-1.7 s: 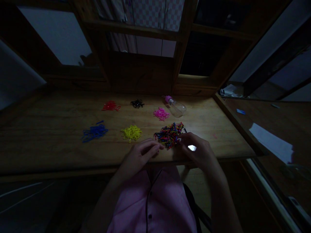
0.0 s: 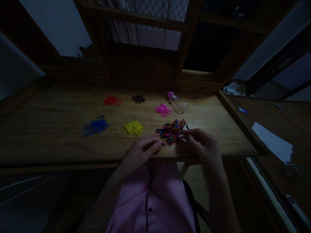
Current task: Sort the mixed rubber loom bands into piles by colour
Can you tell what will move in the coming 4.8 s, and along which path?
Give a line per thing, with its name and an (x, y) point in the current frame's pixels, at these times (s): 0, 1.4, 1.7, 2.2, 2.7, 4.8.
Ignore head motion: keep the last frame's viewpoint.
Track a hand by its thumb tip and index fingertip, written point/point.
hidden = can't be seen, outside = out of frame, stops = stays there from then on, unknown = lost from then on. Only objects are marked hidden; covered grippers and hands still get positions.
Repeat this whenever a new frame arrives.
left hand: (161, 143)/(166, 145) (162, 143)/(166, 146) (162, 144)/(167, 144) (162, 143)/(168, 143) (160, 141)/(165, 143) (164, 136)/(167, 136)
right hand: (189, 136)/(185, 134) (180, 140)/(180, 140) (176, 147)/(171, 144) (177, 144)/(172, 145) (183, 135)/(184, 133) unknown

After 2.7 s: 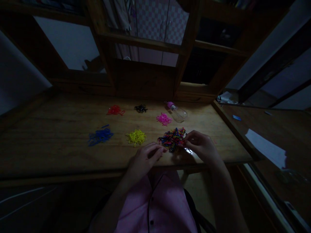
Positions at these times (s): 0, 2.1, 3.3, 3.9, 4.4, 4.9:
left hand: (163, 149)/(167, 151) (167, 144)/(169, 143) (164, 143)/(165, 144) (164, 143)/(166, 142) (165, 144)/(167, 142) (167, 146)/(166, 146)

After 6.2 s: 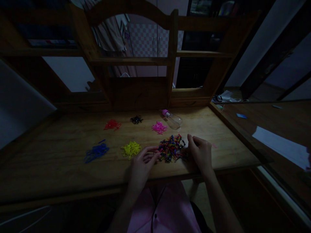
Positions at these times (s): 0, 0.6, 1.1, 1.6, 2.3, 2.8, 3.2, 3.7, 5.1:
red loom band: (158, 151) (159, 150) (160, 152) (132, 149) (117, 123) hidden hidden hidden hidden
left hand: (159, 153)/(158, 150) (158, 153)/(158, 150) (160, 154)/(159, 151) (131, 153)/(128, 148) (121, 131)/(123, 127) (112, 120)/(112, 119) (166, 156)/(168, 151) (167, 154)/(169, 155) (170, 147)/(175, 146)

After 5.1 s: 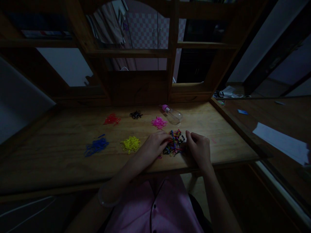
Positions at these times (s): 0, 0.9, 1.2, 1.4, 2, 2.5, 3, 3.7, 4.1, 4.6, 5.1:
left hand: (169, 141)/(174, 141) (161, 139)/(162, 140) (161, 139)/(160, 140) (161, 139)/(160, 140) (158, 138)/(164, 135) (161, 137)/(164, 137) (163, 135)/(165, 137) (162, 135)/(166, 136) (164, 138)/(164, 137) (167, 140)/(167, 139) (164, 139)/(165, 137)
right hand: (188, 132)/(190, 144) (188, 132)/(190, 144) (188, 133)/(189, 144) (187, 133)/(189, 144) (188, 133)/(189, 144) (188, 133)/(190, 144) (188, 133)/(190, 144) (188, 133)/(190, 144) (188, 133)/(190, 144) (170, 141)/(169, 137) (166, 139)/(166, 138)

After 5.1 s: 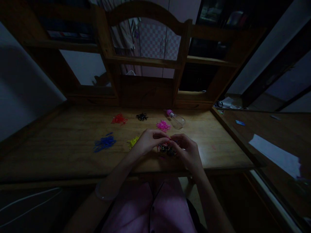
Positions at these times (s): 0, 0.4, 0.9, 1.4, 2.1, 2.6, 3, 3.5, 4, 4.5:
red loom band: (170, 138) (160, 136) (127, 127) (118, 111) (120, 115) hidden hidden hidden hidden hidden
pink loom band: hidden hidden hidden hidden hidden hidden hidden hidden (175, 148) (160, 119)
left hand: (170, 141)/(170, 140) (160, 138)/(159, 139) (128, 124)/(125, 126) (120, 110)/(119, 110) (117, 115)/(122, 113) (126, 121)/(124, 111) (125, 118)/(126, 113) (157, 150)/(164, 148) (165, 147)/(169, 145) (167, 152)/(171, 148)
right hand: (172, 142)/(172, 140) (171, 135)/(170, 134) (169, 118)/(167, 114) (179, 113)/(175, 110) (178, 114)/(174, 111) (178, 114)/(175, 112) (173, 125)/(171, 125) (184, 154)/(177, 152) (183, 154)/(177, 151) (164, 120)/(160, 118)

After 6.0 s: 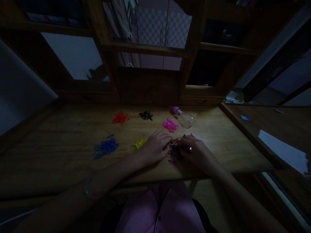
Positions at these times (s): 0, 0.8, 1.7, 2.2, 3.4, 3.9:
black loom band: hidden hidden (177, 143) (174, 144) (148, 113) hidden
left hand: (169, 145)/(172, 145) (172, 146)/(177, 145) (173, 146)/(173, 146) (173, 144)/(173, 144) (167, 141)/(167, 146) (150, 117)/(145, 113)
right hand: (182, 149)/(177, 147) (188, 140)/(185, 139) (183, 149)/(177, 143) (177, 146)/(174, 143) (148, 112)/(148, 111) (149, 107)/(151, 108)

